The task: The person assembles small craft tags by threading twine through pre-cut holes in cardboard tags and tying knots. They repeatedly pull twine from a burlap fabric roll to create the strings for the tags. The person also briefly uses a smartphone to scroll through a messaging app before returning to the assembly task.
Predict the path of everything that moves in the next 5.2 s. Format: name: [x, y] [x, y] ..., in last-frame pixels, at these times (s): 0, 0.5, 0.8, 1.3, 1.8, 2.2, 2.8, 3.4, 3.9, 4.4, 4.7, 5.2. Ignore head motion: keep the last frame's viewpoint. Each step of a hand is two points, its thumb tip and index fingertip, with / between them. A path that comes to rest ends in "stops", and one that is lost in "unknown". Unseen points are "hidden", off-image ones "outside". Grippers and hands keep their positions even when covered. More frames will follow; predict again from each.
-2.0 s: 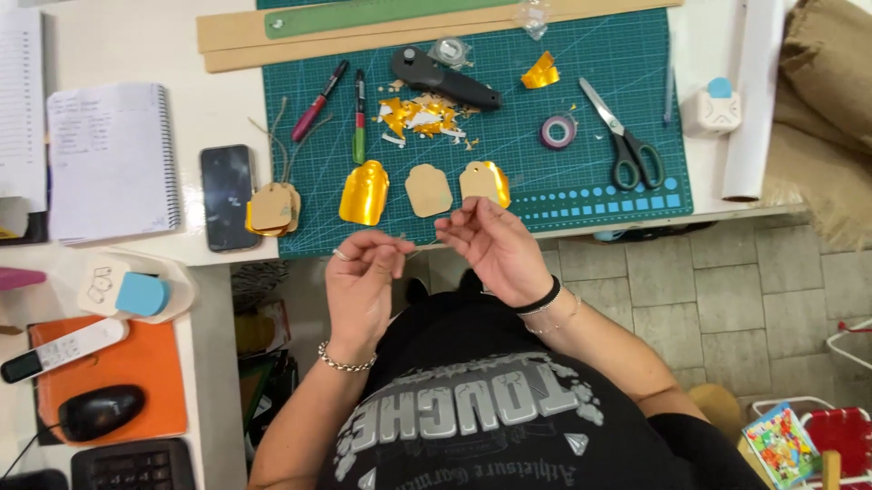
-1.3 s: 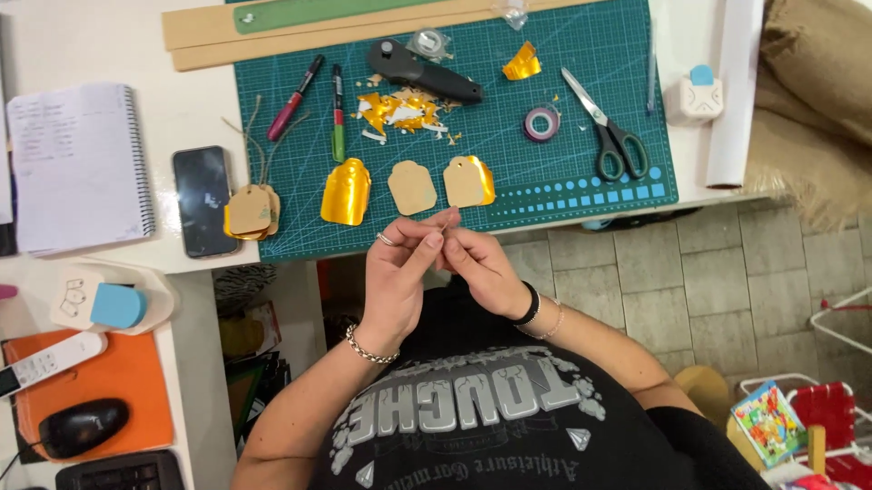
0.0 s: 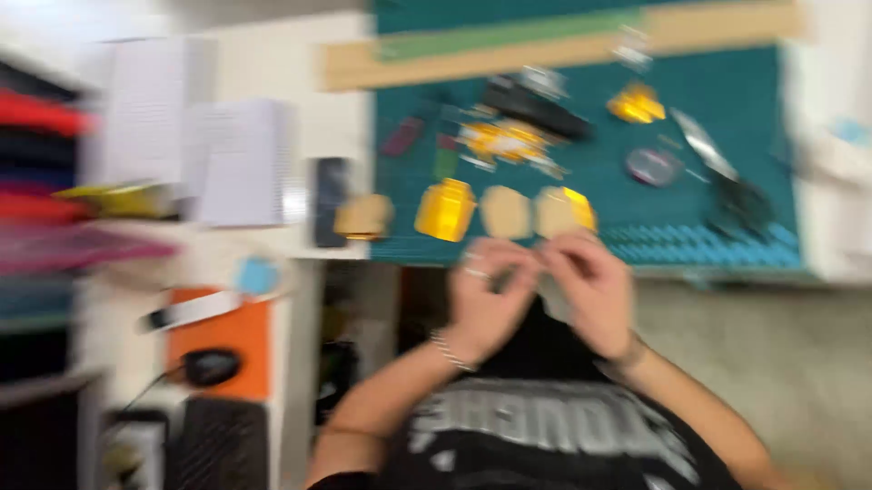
kraft tag with gold foil backing: [564, 212] [564, 212] [564, 212] [564, 212] [564, 212] [561, 215] [570, 229] [569, 239] [585, 230] [587, 233] [575, 251] [570, 252]
left hand: [534, 264]/[531, 265] [532, 285]/[533, 276] [525, 290]/[524, 262] [532, 303]/[545, 302] [549, 243]/[541, 234] [551, 224]/[546, 192] [566, 220]/[564, 218] [571, 234]/[563, 222] [578, 240]/[578, 228] [573, 234]/[587, 231] [576, 242]/[587, 237] [571, 238]/[579, 242]
right hand: [546, 251]/[542, 253] [582, 242]/[572, 253] [545, 263]/[538, 274] [535, 303]/[542, 309] [586, 250]/[583, 253] [576, 221]/[574, 223] [583, 231]/[580, 233] [587, 236]/[586, 241] [589, 231]/[590, 238] [584, 238]/[584, 242] [577, 250]/[580, 253] [580, 247]/[582, 250]

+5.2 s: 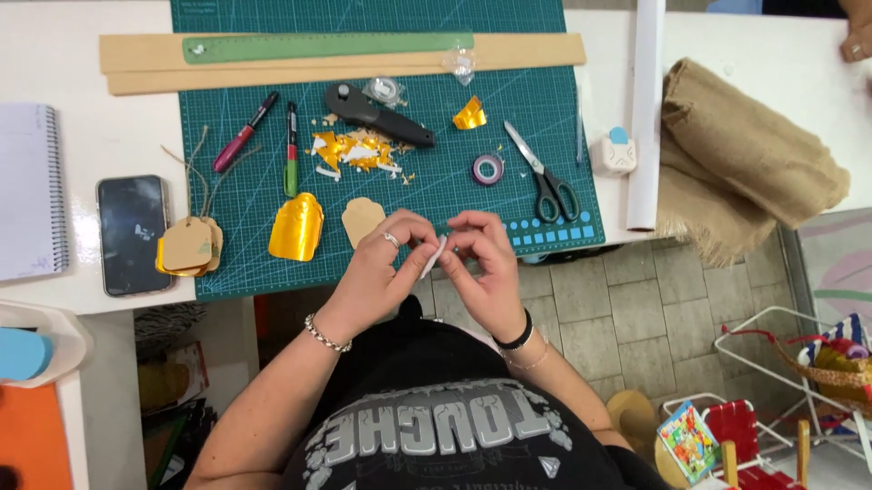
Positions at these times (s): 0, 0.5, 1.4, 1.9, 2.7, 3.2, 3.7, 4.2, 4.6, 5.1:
kraft tag with gold foil backing: [433, 256] [411, 234] [436, 274] [432, 259] [412, 246] [421, 261] [430, 294] [423, 299] [319, 275] [191, 246]
piece of jute twine: hidden [434, 239] [409, 238] [423, 237] [398, 237] [441, 227] [432, 241] [425, 250] [365, 234] [299, 216]
left hand: [432, 242]/[440, 245] [396, 217]/[401, 224] [442, 245]/[443, 240] [437, 236]/[443, 233] [455, 252]/[427, 222] [431, 277]/[447, 259] [430, 279]/[459, 269] [431, 285]/[441, 289] [400, 295]/[408, 292] [209, 237]/[193, 220]
right hand: [441, 250]/[444, 252] [468, 244]/[462, 230] [452, 255]/[448, 242] [434, 247]/[436, 243] [411, 237]/[411, 238] [455, 202]/[452, 207] [447, 170]/[446, 181] [431, 164]/[432, 172] [370, 348]/[358, 349] [330, 224]/[333, 175]

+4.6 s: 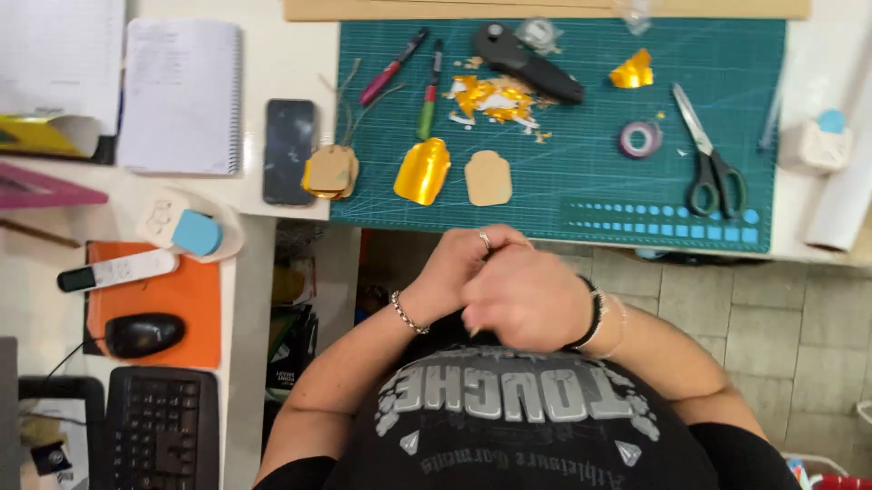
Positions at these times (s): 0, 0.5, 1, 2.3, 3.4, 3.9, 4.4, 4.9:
kraft tag with gold foil backing: [439, 221] [333, 171] [325, 160] [325, 160] [325, 160] [325, 160] hidden hidden
kraft cardboard tag: [488, 178] [488, 178] [482, 171] [542, 187] stops
gold foil tag: [422, 171] [422, 171] [419, 167] [517, 186] [525, 187] [530, 199] stops
piece of jute twine: [492, 187] [429, 159] [378, 136] [378, 136] [378, 136] [378, 136] hidden hidden
left hand: [517, 256]/[527, 255] [351, 164]/[341, 146] [408, 185]/[386, 162] [510, 178]/[509, 182] [490, 184]/[484, 179] [646, 239]/[650, 232] outside outside
right hand: [482, 302]/[472, 300] [466, 170]/[479, 119] [488, 188]/[503, 159] [525, 204]/[561, 182] [558, 179]/[570, 155] [717, 240]/[726, 235] outside outside

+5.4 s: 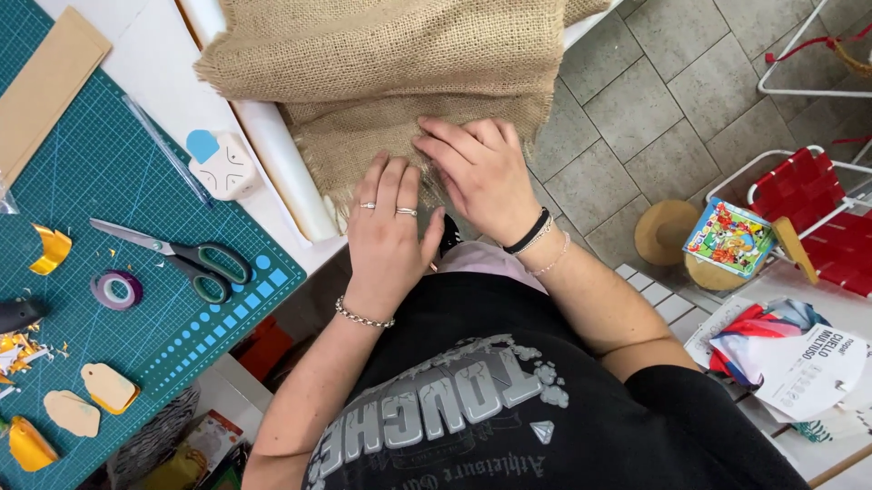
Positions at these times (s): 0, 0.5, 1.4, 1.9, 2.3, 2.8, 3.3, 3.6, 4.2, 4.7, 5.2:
piece of jute twine: hidden hidden [418, 187] [425, 188] [430, 190] [437, 191] [446, 239] [481, 234] [368, 292] [250, 352] outside
left hand: [441, 209]/[417, 172] [420, 204]/[407, 164] [395, 169]/[408, 153] [405, 135]/[404, 148] [398, 129]/[403, 136] [402, 132]/[404, 136] [395, 144]/[396, 140] [405, 134]/[403, 133] [493, 315]/[501, 223] [204, 404]/[233, 394] outside
right hand: [434, 159]/[418, 141] [427, 174]/[418, 150] [430, 169]/[433, 165] [427, 160]/[429, 158] [433, 161]/[433, 167] [451, 207]/[455, 213] [499, 273]/[489, 283] [521, 277]/[515, 254] [487, 284]/[482, 276] [293, 310]/[293, 321] [153, 456]/[155, 459]

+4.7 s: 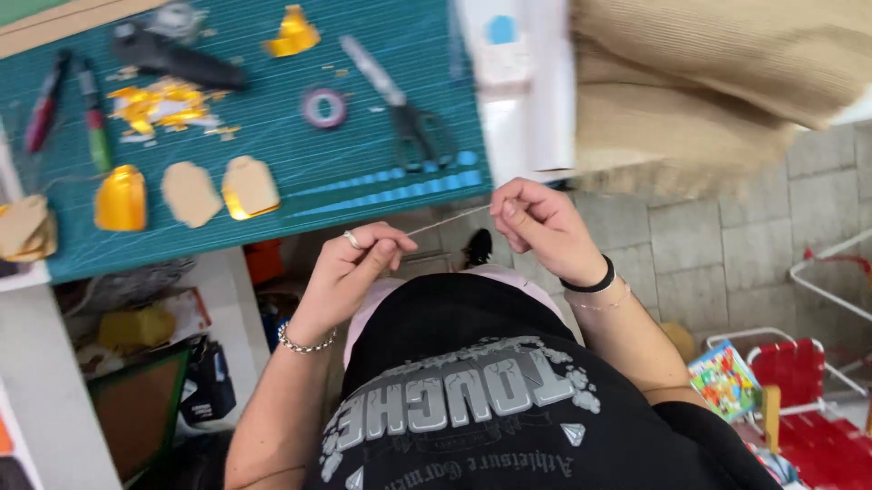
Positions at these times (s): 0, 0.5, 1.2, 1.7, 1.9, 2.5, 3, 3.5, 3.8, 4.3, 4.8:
piece of jute twine: [450, 219] [189, 286] [162, 282] [135, 246] [129, 246] hidden hidden [122, 297] [118, 266] [133, 260] [170, 300]
left hand: [391, 240]/[415, 246] [61, 267]/[72, 289] [124, 260]/[116, 239] [116, 249]/[126, 246] [105, 251]/[123, 247] [148, 250]/[151, 250] [40, 251]/[43, 249] [98, 262]/[99, 257] [108, 267]/[110, 260] [124, 259]/[133, 255] [191, 259]/[199, 251]
right hand: [504, 205]/[492, 215] [269, 269]/[264, 274] [215, 206]/[222, 219] [148, 248]/[156, 232] [144, 255]/[152, 236] [238, 215]/[233, 220] [599, 212]/[606, 215] [154, 279]/[144, 264] [118, 262]/[121, 247] [128, 260]/[127, 246] [180, 257]/[184, 251]

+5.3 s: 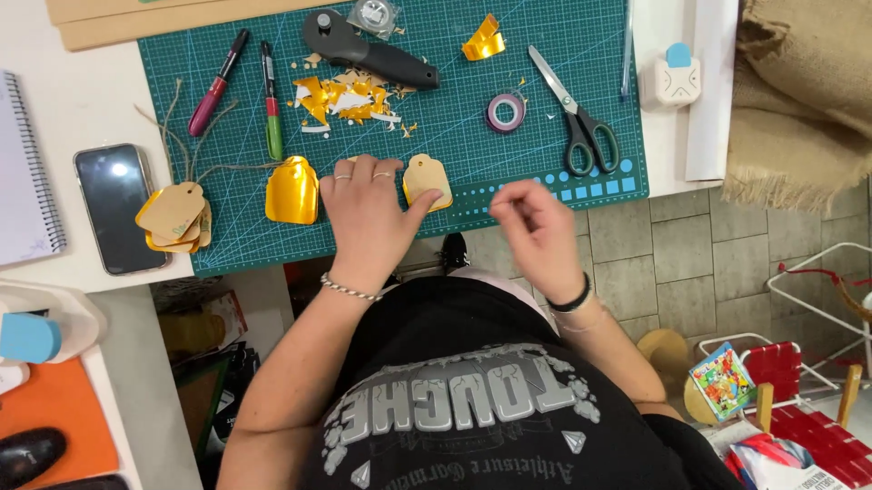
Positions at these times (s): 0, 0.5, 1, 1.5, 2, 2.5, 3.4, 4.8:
kraft cardboard tag: [426, 181] [426, 183] [447, 192] [445, 207] [442, 208] [456, 212] [458, 218] [441, 238]
gold foil tag: [411, 191] [444, 184] hidden hidden hidden hidden hidden hidden
left hand: [431, 193]/[397, 168] [431, 187]/[410, 178] [442, 179]/[438, 161] [444, 202]/[437, 183] [448, 212]/[442, 198] [451, 219]/[451, 209] [454, 226]/[452, 222] [419, 211]/[431, 222]
right hand: [497, 201]/[496, 202] [446, 218]/[449, 225] [462, 195]/[461, 200] [466, 203]/[462, 210] [464, 206]/[462, 203] [464, 215]/[504, 207] [470, 217]/[511, 201] [463, 228]/[466, 204]

